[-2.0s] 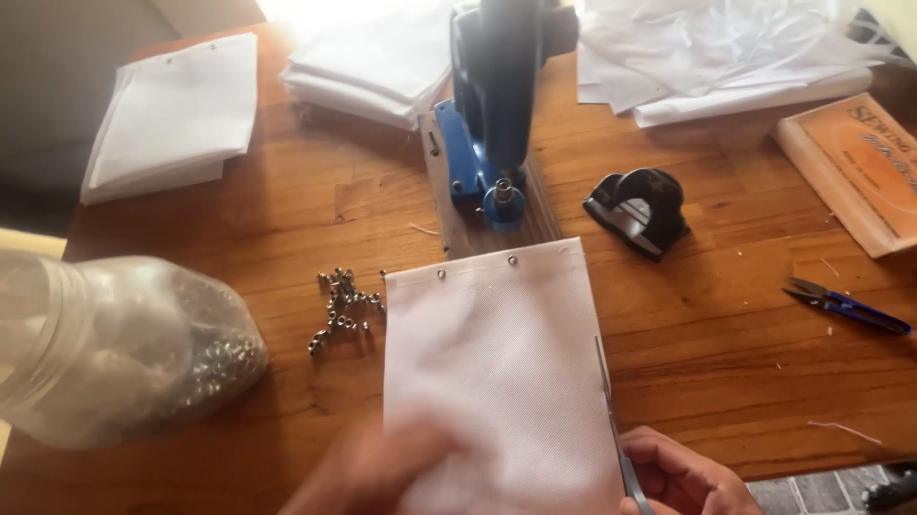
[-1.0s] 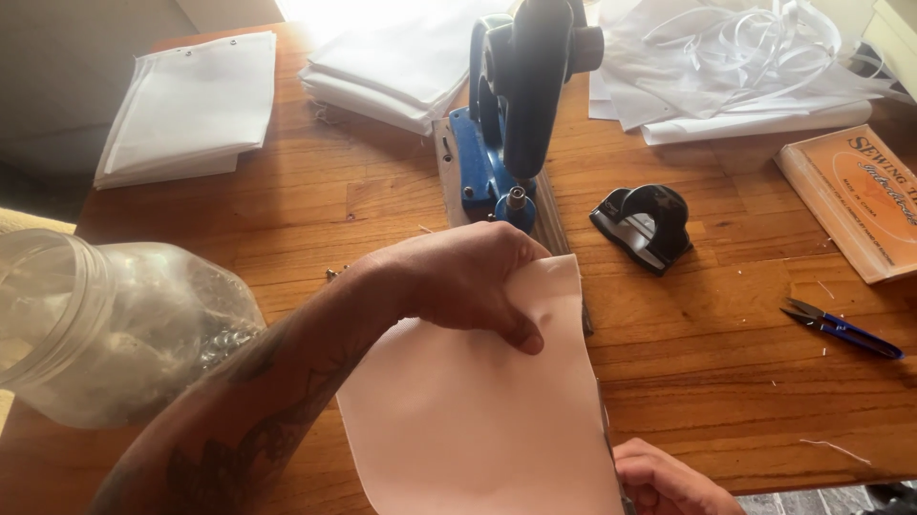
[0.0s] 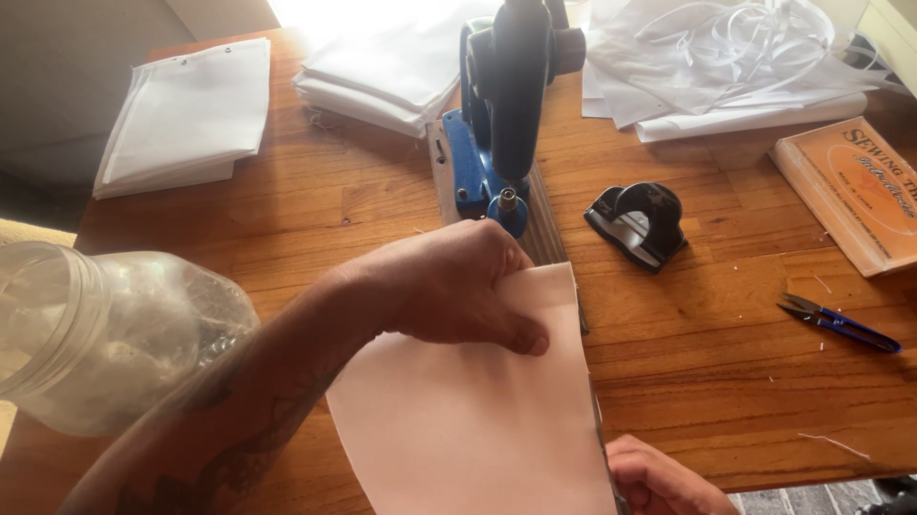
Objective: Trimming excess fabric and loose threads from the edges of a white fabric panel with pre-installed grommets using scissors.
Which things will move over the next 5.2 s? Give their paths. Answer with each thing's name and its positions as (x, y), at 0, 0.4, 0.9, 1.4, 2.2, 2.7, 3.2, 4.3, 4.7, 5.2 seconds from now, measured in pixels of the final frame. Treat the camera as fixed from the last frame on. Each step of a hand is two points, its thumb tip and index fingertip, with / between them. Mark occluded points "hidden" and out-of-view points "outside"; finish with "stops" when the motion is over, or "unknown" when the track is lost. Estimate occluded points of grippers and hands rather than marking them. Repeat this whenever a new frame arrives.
white fabric panel with grommets: (470, 411) (466, 414) (460, 410) (464, 409) (447, 410) (448, 416) (446, 423) (451, 427) (449, 428) (458, 427)
grey-handled scissors: (606, 458) (601, 457) (598, 449) (594, 439) (579, 428) (576, 418) (568, 408) (563, 395) (565, 388) (567, 382)
left hand: (533, 345)/(505, 339) (529, 350)/(501, 343) (537, 340)/(502, 341) (537, 342)/(510, 343) (519, 338)/(482, 344) (517, 348)/(486, 354) (518, 354)/(483, 360) (529, 346)/(474, 357) (540, 350)/(479, 357) (547, 323)/(483, 351)
right hand: outside/(594, 495) outside/(595, 486) outside/(589, 486) (623, 505)/(587, 471) (596, 501)/(569, 457) (586, 500)/(564, 443) (584, 491)/(557, 428) (573, 461)/(543, 409) (575, 454)/(549, 404) (573, 443)/(543, 395)

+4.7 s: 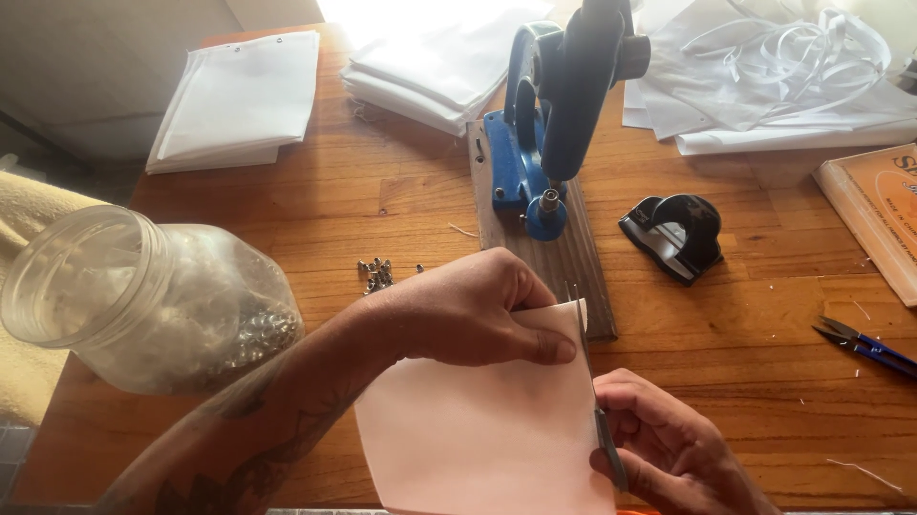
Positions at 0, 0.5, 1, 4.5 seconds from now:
grey-handled scissors: (595, 393) (599, 387) (593, 379) (578, 470)
left hand: (575, 352)/(516, 355) (584, 327)/(521, 349) (578, 331)/(515, 340) unknown
right hand: (602, 458)/(578, 408) (603, 447)/(573, 398) (594, 432)/(568, 390) outside/(562, 502)

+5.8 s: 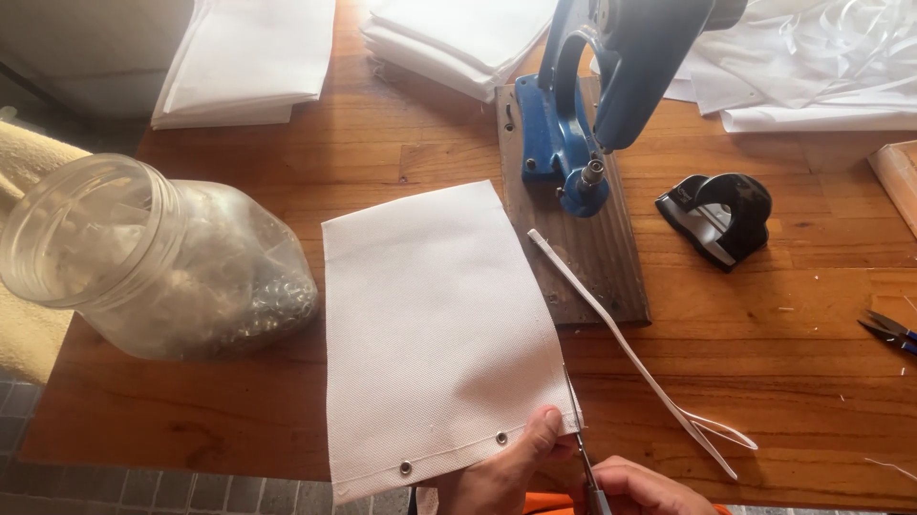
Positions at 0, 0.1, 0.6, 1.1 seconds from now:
left hand: (553, 408)/(550, 416) (558, 410)/(555, 418) (563, 423)/(579, 432) (566, 435)/(604, 452)

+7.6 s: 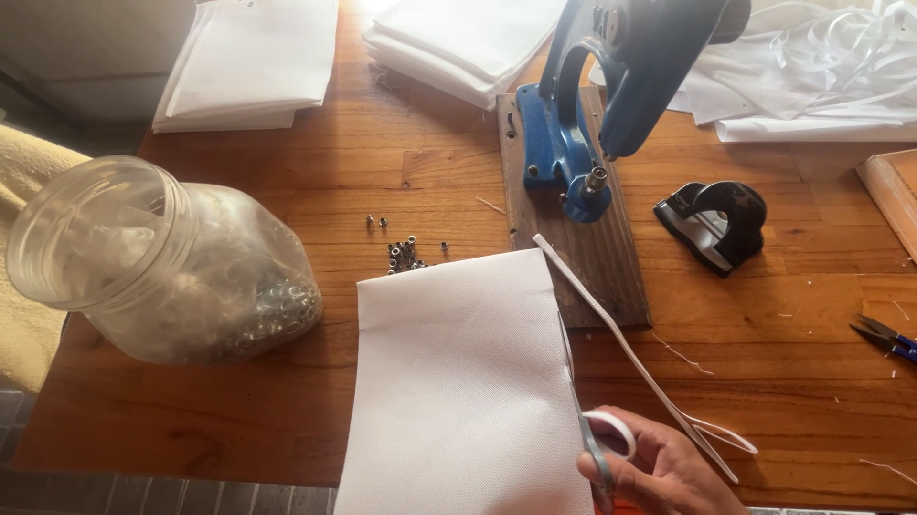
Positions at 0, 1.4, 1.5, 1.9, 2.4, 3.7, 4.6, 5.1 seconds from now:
white fabric panel with grommets: hidden hidden (479, 376) (488, 390) (481, 402) (491, 405) (480, 404) (472, 401)
grey-handled scissors: (580, 408) (585, 386) (588, 387) (600, 394) (602, 398) (610, 392) (607, 415) (660, 385)
thin white fabric strip: hidden hidden (635, 414) (653, 425) (660, 421) (650, 409) (641, 452) (683, 392)
right hand: (583, 462)/(572, 450) (589, 448)/(564, 411) (596, 453)/(569, 410) (618, 469)/(580, 418) (617, 466)/(579, 413) (624, 459)/(587, 412) (657, 500)/(616, 447) (664, 436)/(656, 373)

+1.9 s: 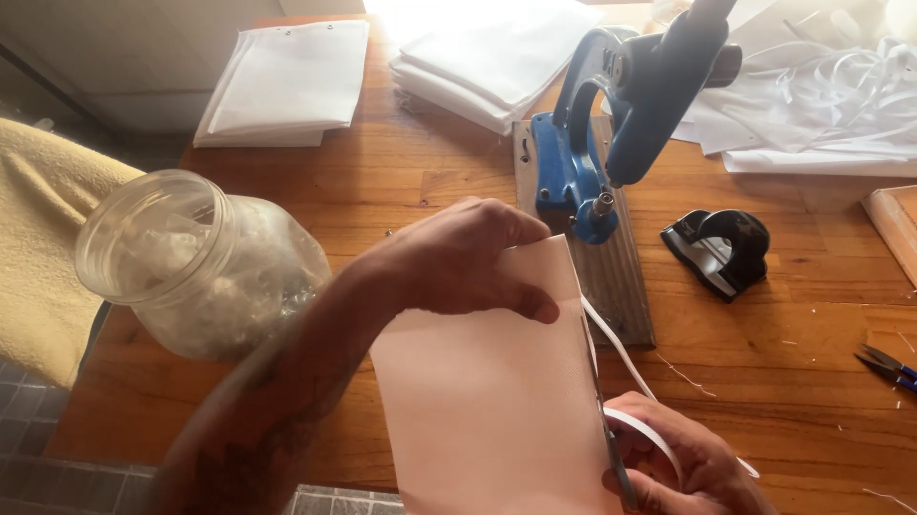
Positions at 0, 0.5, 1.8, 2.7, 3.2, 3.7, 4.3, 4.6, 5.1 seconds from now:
white fabric panel with grommets: (494, 393) (488, 404) (496, 406) (486, 404) (479, 402) (478, 406) (484, 417) (487, 414) (496, 409)
grey-handled scissors: (602, 405) (603, 408) (610, 402) (608, 426) (661, 401) (698, 467) (602, 416) (614, 402) (608, 398)
thin white fabric strip: (649, 433) (655, 428) (645, 416) (640, 463) (683, 409) (627, 356) (633, 358) (640, 353) (629, 342)
left hand: (551, 321)/(528, 292) (553, 334)/(533, 319) (571, 341)/(540, 337) (547, 327)/(502, 323) (542, 330)/(498, 324) (541, 333)/(498, 325) (563, 356)/(526, 345) (563, 354)/(537, 345) (569, 350)/(547, 341)
right hand: (616, 477)/(582, 427) (615, 473)/(581, 422) (622, 466)/(588, 421) (654, 509)/(615, 457) (664, 451)/(657, 389) outside/(708, 464) (629, 480)/(597, 419) (628, 463)/(608, 388) (618, 460)/(590, 405)

